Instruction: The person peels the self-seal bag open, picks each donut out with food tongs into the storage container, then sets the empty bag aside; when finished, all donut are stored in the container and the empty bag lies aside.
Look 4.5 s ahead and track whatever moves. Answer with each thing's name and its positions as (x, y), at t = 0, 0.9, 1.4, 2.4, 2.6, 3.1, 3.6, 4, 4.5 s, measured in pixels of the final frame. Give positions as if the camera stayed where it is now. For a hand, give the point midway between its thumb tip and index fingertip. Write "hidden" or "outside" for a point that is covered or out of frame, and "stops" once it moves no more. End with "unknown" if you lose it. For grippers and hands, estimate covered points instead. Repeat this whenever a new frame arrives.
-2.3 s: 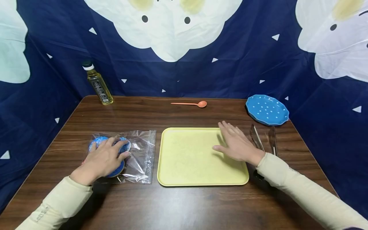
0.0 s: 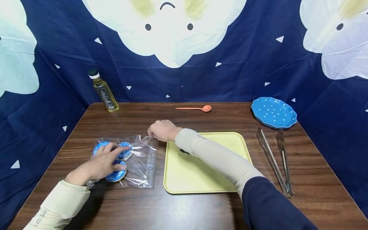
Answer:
right hand: (149, 136) (149, 140) (146, 150) (140, 164) (141, 164) (149, 164) (152, 164) (154, 163) (163, 165)

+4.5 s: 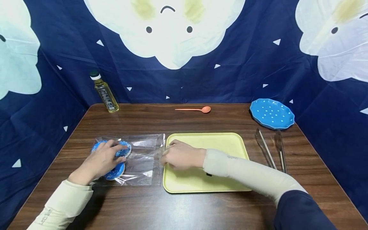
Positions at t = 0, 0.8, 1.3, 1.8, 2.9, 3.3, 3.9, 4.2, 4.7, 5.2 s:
metal food tongs: (275, 158) (275, 158) (275, 158) (276, 161) (235, 138) (210, 142) (181, 148) (176, 147) (177, 150) (168, 150)
left hand: (121, 153) (115, 154) (113, 152) (110, 150) stops
right hand: (163, 165) (232, 155) (260, 157) (274, 172) (239, 144) (215, 146) (186, 148) (179, 148) (179, 152) (170, 150)

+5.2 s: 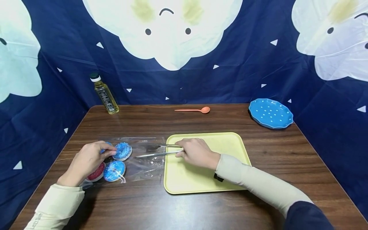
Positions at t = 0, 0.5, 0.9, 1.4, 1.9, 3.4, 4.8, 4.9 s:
metal food tongs: (168, 149) (152, 147) (152, 147) (159, 149) (159, 149) (187, 147) (214, 145) (215, 145)
blue frosted donut: (122, 151) (122, 151) (125, 150) (133, 151) (133, 150) (159, 146) (188, 142) (189, 142)
right hand: (170, 150) (157, 147) (157, 147) (164, 149) (163, 151) (193, 151) (221, 149) (222, 149)

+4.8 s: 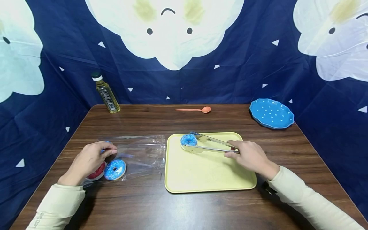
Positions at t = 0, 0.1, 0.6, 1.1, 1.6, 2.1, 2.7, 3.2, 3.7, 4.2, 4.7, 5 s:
metal food tongs: (215, 145) (216, 145) (219, 144) (219, 142) (207, 141) (194, 147) (180, 149) (170, 151) (158, 155) (149, 156) (150, 153) (156, 151)
blue frosted donut: (116, 170) (116, 170) (116, 170) (116, 170) (116, 170) (116, 170) (116, 170) (116, 170) (116, 170) (112, 171) (116, 167) (124, 159)
right hand: (221, 149) (223, 149) (225, 149) (224, 146) (213, 145) (200, 151) (185, 151) (175, 154) (162, 156) (151, 152) (153, 151) (161, 149)

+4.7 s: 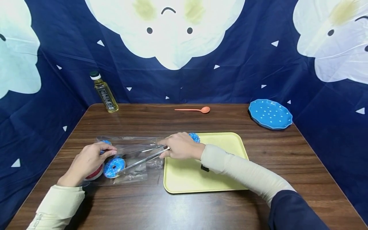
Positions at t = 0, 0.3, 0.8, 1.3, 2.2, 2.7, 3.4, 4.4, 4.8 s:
metal food tongs: (149, 153) (155, 151) (167, 149) (161, 149) (180, 146) (199, 144) (223, 144) (241, 145) (244, 146)
blue frosted donut: (114, 167) (123, 160) (135, 156) (134, 156) (153, 149) (171, 143) (195, 139) (216, 139) (220, 140)
right hand: (152, 151) (160, 150) (172, 151) (165, 151) (185, 147) (205, 147) (230, 149) (249, 149) (252, 150)

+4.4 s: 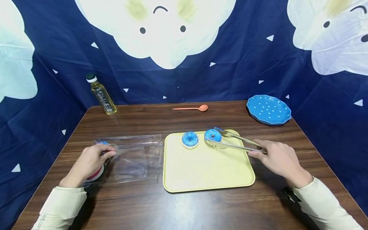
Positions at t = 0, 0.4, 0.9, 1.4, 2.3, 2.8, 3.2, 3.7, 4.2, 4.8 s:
metal food tongs: (239, 142) (241, 143) (242, 141) (232, 137) (201, 142) (184, 147) (174, 150) (170, 151) (174, 149) (181, 145)
right hand: (247, 146) (249, 147) (250, 146) (239, 142) (209, 143) (190, 148) (179, 151) (174, 151) (180, 151) (188, 145)

